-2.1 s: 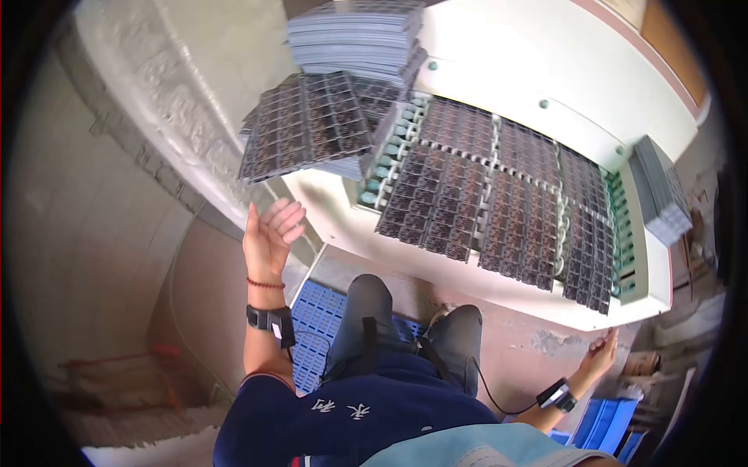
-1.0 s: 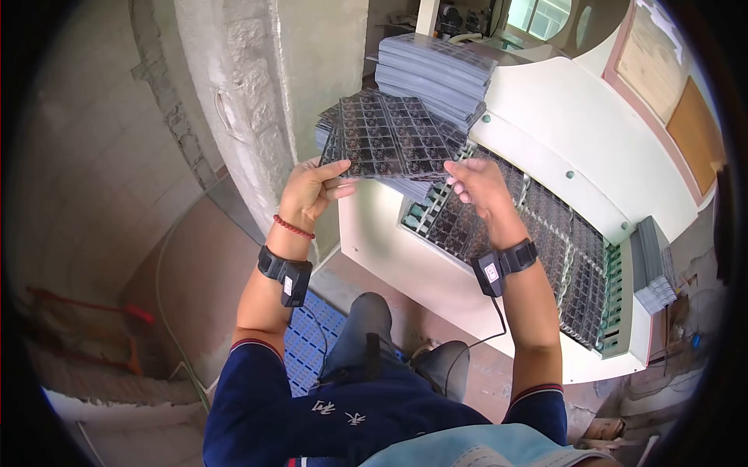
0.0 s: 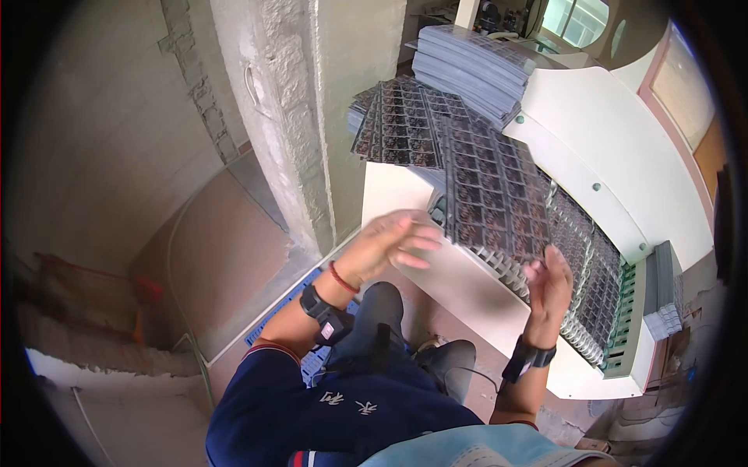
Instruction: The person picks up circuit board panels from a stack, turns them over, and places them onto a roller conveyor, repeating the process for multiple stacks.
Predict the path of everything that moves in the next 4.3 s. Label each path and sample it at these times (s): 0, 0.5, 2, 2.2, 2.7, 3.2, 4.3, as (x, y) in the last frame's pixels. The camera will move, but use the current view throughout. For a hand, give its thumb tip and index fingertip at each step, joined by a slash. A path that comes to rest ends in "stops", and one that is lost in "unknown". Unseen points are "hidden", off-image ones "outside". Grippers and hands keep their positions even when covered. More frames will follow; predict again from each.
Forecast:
black circuit board panel: (497, 193) (516, 282) (560, 313) (562, 307) (595, 339) (609, 314) (609, 314)
black circuit board panel: hidden hidden (550, 275) (547, 268) (551, 262) (574, 216) (574, 216)
black circuit board panel: (403, 124) (403, 124) (403, 124) (403, 124) (403, 124) (403, 124) (432, 126)
left hand: (404, 214)/(428, 216) (472, 307)/(489, 300) (446, 277)/(452, 273) (448, 268)/(455, 263) (450, 255)/(455, 256) (385, 206)/(405, 221) (376, 146)/(380, 145)
right hand: (551, 250)/(546, 247) (530, 353)/(526, 351) (548, 370)/(542, 370) (550, 361)/(544, 361) (578, 394)/(574, 394) (593, 399)/(585, 398) (486, 158)/(487, 169)

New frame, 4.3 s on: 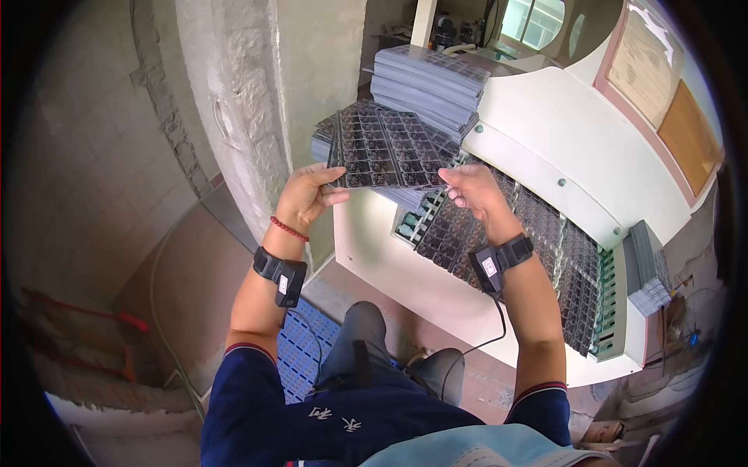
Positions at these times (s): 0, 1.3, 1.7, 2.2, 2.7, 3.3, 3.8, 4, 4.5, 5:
black circuit board panel: (392, 146) (481, 289) (465, 287) (463, 287) (463, 289) (462, 288) (461, 287) (478, 294) (517, 293) (561, 331)
black circuit board panel: hidden hidden hidden hidden hidden hidden hidden (432, 266) (450, 255) (452, 249)
left hand: (337, 171)/(341, 169) (438, 304)/(456, 302) (423, 307)/(438, 300) stops
right hand: (442, 170)/(444, 181) (508, 341)/(505, 341) (491, 338)/(490, 338) stops

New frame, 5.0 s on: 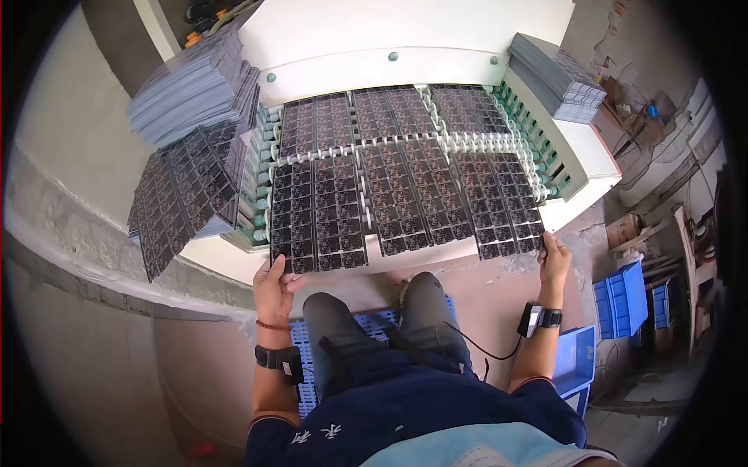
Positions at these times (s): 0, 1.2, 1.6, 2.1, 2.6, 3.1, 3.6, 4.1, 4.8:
black circuit board panel: (500, 203) (469, 133) stops
black circuit board panel: (318, 214) (307, 146) stops
black circuit board panel: (183, 195) (166, 210) (167, 212) (360, 203) (350, 248) (344, 255) (339, 257) (372, 252) (421, 217)
black circuit board panel: hidden hidden hidden hidden hidden hidden hidden (303, 259) (319, 232)
left hand: (279, 257)/(285, 254) (146, 269)/(154, 266) (146, 264)/(159, 260) (221, 295)/(248, 287) (297, 311)/(319, 293) (299, 316)/(315, 298) (302, 318)/(312, 300) (292, 312)/(305, 300) (273, 286)/(286, 277)
right hand: (546, 232)/(542, 234) (218, 184)/(236, 180) (231, 183)/(242, 180) (445, 232)/(442, 232) (418, 282)/(418, 280) (409, 292)/(408, 288) (404, 294)/(403, 290) (431, 282)/(432, 282) (481, 236)/(476, 240)

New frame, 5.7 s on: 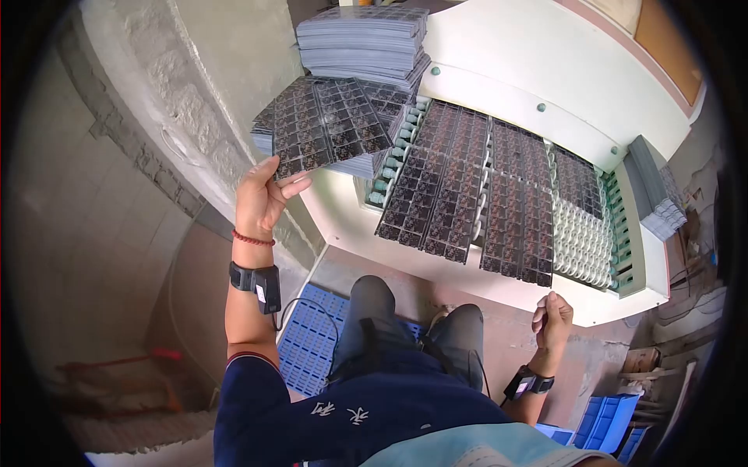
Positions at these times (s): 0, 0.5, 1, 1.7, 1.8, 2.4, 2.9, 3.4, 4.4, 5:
black circuit board panel: (327, 126) (485, 225) (591, 244) (590, 223) stops
black circuit board panel: hidden (355, 109) (355, 109) (332, 110) (348, 115) (335, 123) (435, 190) (479, 251) (491, 252) (529, 240)
black circuit board panel: hidden hidden hidden hidden hidden hidden hidden hidden (408, 238) (419, 221)
left hand: (265, 156)/(289, 154) (422, 259)/(440, 251) (438, 222)/(438, 198) (360, 158)/(349, 142) (336, 169)/(331, 151) (276, 171)/(303, 172) (375, 250)/(393, 245) (411, 291)/(427, 288) (390, 272)/(399, 276) (379, 247)/(384, 250)
right hand: (555, 292)/(542, 306) (543, 306)/(529, 298) (610, 292)/(606, 292) (574, 260)/(576, 261) (558, 251)/(560, 253) (398, 138)/(401, 148) (492, 254)/(490, 254) (497, 313)/(498, 316) (520, 307)/(516, 309) (549, 294)/(546, 296)

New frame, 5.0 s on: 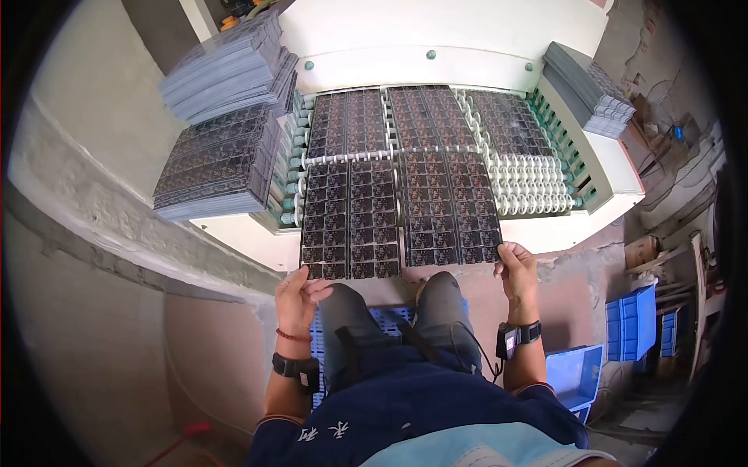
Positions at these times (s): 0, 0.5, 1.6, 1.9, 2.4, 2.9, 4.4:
black circuit board panel: (449, 208) (529, 220) (519, 186) stops
black circuit board panel: (349, 218) (346, 208) (348, 182) stops
black circuit board panel: (216, 154) (216, 154) (215, 153) (214, 165) (215, 170) (243, 163) (385, 248)
left hand: (303, 270)/(309, 271) (296, 257)/(307, 257) (246, 185)/(232, 174) (204, 238)/(197, 221) (184, 254)/(167, 247) (213, 265)/(178, 254) (344, 310)/(351, 293)
right hand: (503, 247)/(501, 250) (570, 254)/(566, 256) (566, 246)/(557, 248) (504, 238)/(495, 245) (260, 155)/(274, 157) (272, 163)/(282, 168) (440, 299)/(434, 288)

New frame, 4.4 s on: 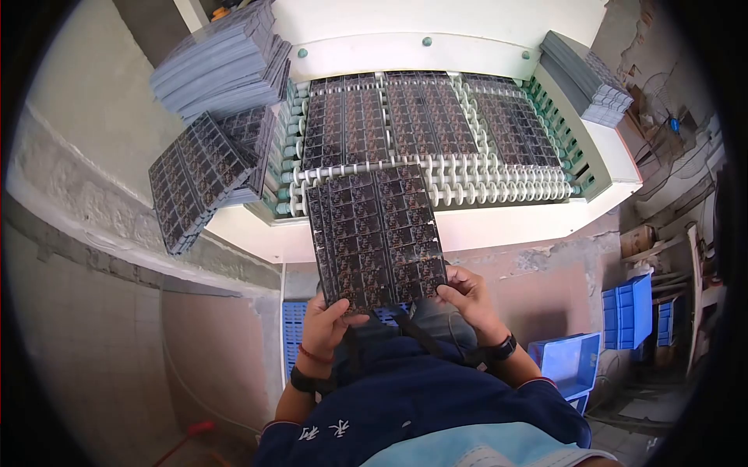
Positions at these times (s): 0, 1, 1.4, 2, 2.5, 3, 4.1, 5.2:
black circuit board panel: (383, 236) (456, 200) (506, 201) (555, 186) (496, 225) stops
black circuit board panel: (319, 243) (349, 215) (347, 206) (335, 186) stops
black circuit board panel: (199, 177) (199, 177) (199, 177) (199, 177) (199, 177) (201, 172) (191, 145) (384, 211)
left hand: (344, 300)/(350, 283) (312, 257)/(321, 246) (308, 249)/(317, 239) (274, 252)/(295, 246) (154, 257)/(183, 234) (171, 237)/(180, 224) (197, 277)/(229, 250) (340, 282)/(348, 254)
right hand: (441, 287)/(435, 276) (505, 238)/(500, 242) (547, 242)/(540, 245) (583, 223)/(575, 227) (594, 236)/(583, 238) (311, 166)/(317, 168) (214, 136)/(228, 135) (451, 260)/(447, 261)

